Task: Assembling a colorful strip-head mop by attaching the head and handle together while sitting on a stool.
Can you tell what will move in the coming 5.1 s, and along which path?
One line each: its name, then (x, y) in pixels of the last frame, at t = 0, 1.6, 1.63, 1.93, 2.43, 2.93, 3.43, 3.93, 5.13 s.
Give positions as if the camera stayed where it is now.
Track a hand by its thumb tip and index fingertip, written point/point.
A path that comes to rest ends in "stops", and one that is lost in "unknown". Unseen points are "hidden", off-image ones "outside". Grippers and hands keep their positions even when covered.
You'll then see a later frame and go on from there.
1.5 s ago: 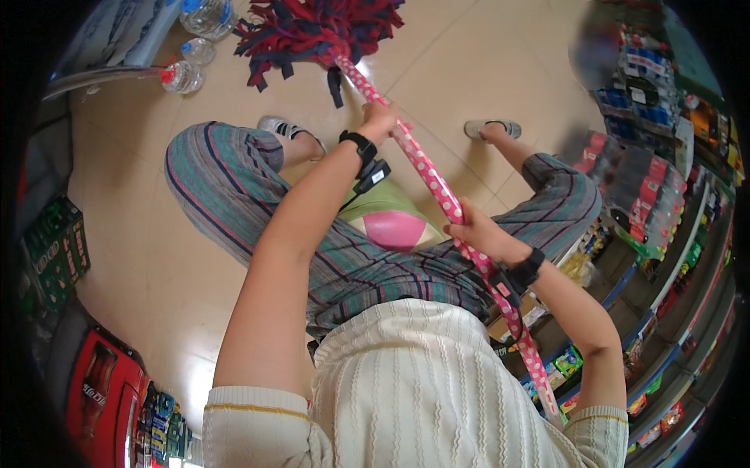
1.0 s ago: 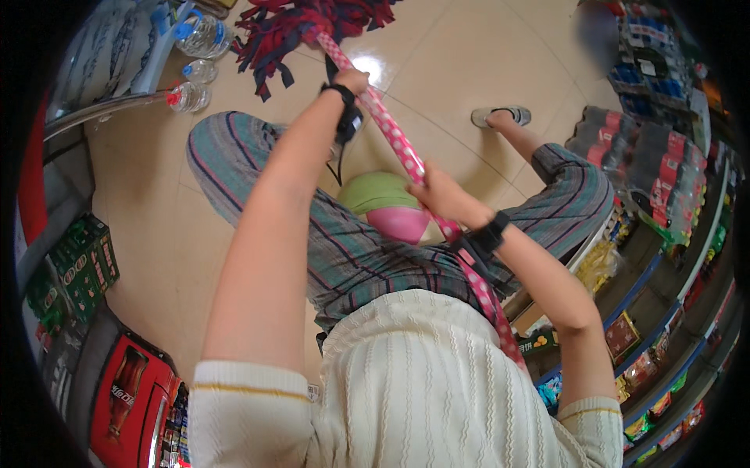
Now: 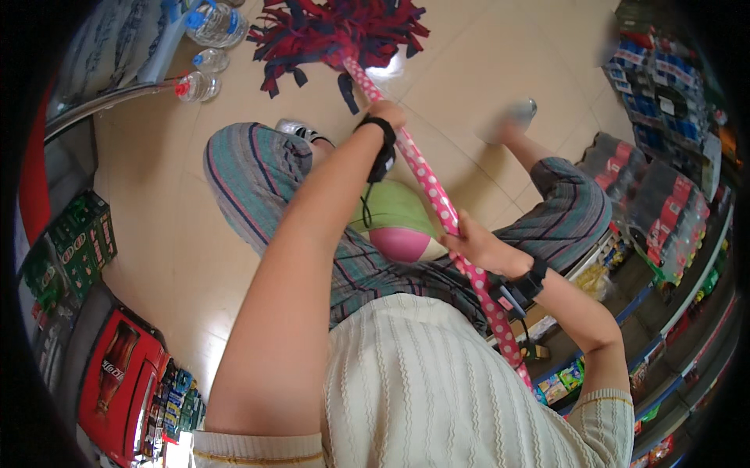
strip mop with pink polka-dot handle: (356, 73) (402, 44) (406, 41) (433, 38) (424, 31) (410, 28) stops
left hand: (395, 116)/(389, 117) (452, 78)/(455, 83) (460, 76)/(462, 81) (478, 73)/(471, 91) (438, 180)/(427, 160) (357, 166)/(354, 154) (361, 160)/(361, 145) (363, 159)/(363, 145) (343, 69)/(333, 50)
right hand: (439, 236)/(450, 230) (526, 200)/(528, 175) (531, 198)/(534, 173) (528, 212)/(533, 177) (556, 183)/(552, 159) (335, 82)/(322, 71) (338, 66)/(333, 42) (358, 79)/(346, 59) (341, 62)/(333, 46)

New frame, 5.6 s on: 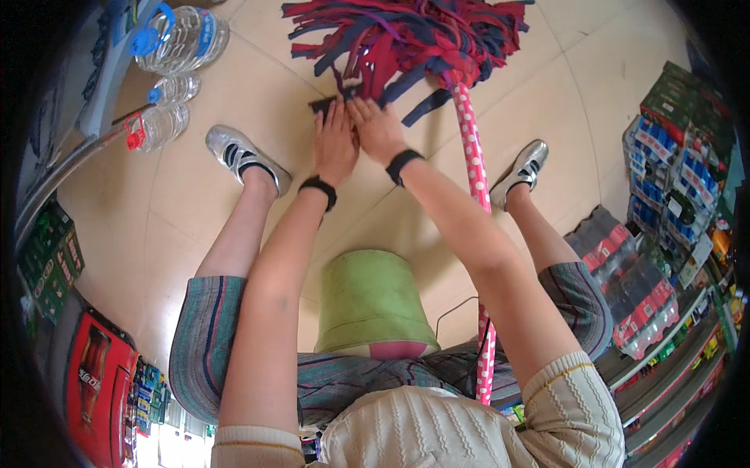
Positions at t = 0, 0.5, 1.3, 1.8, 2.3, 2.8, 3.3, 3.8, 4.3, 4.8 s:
left hand: (354, 129)/(348, 102) (357, 102)/(350, 73) (348, 117)/(344, 87) (338, 116)/(337, 85) (341, 115)/(338, 82) (339, 128)/(333, 97) (349, 140)/(343, 105) (352, 146)/(344, 116) (340, 143)/(333, 113) (349, 135)/(342, 102)
right hand: (359, 124)/(351, 96) (359, 103)/(353, 75) (344, 108)/(342, 85) (339, 101)/(338, 78) (342, 107)/(341, 80) (336, 123)/(334, 95) (346, 133)/(343, 104) (349, 142)/(344, 114) (340, 137)/(335, 111) (348, 134)/(344, 105)

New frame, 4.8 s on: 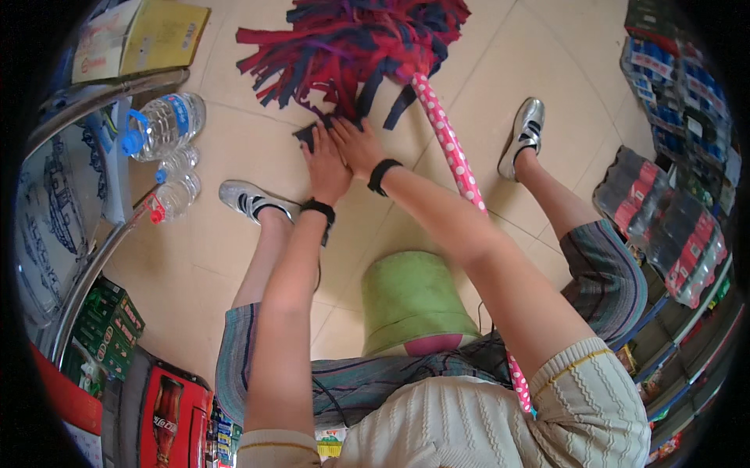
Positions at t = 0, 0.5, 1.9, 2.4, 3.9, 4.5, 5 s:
left hand: (344, 152)/(327, 124) (351, 160)/(339, 130) (330, 137)/(315, 106) (359, 155)/(347, 125) (334, 141)/(320, 107) (335, 160)/(322, 125) (364, 177)/(353, 175)
right hand: (344, 151)/(331, 126) (353, 158)/(341, 130) (332, 130)/(321, 105) (360, 149)/(351, 123) (331, 133)/(322, 109) (331, 143)/(325, 125) (367, 177)/(371, 169)

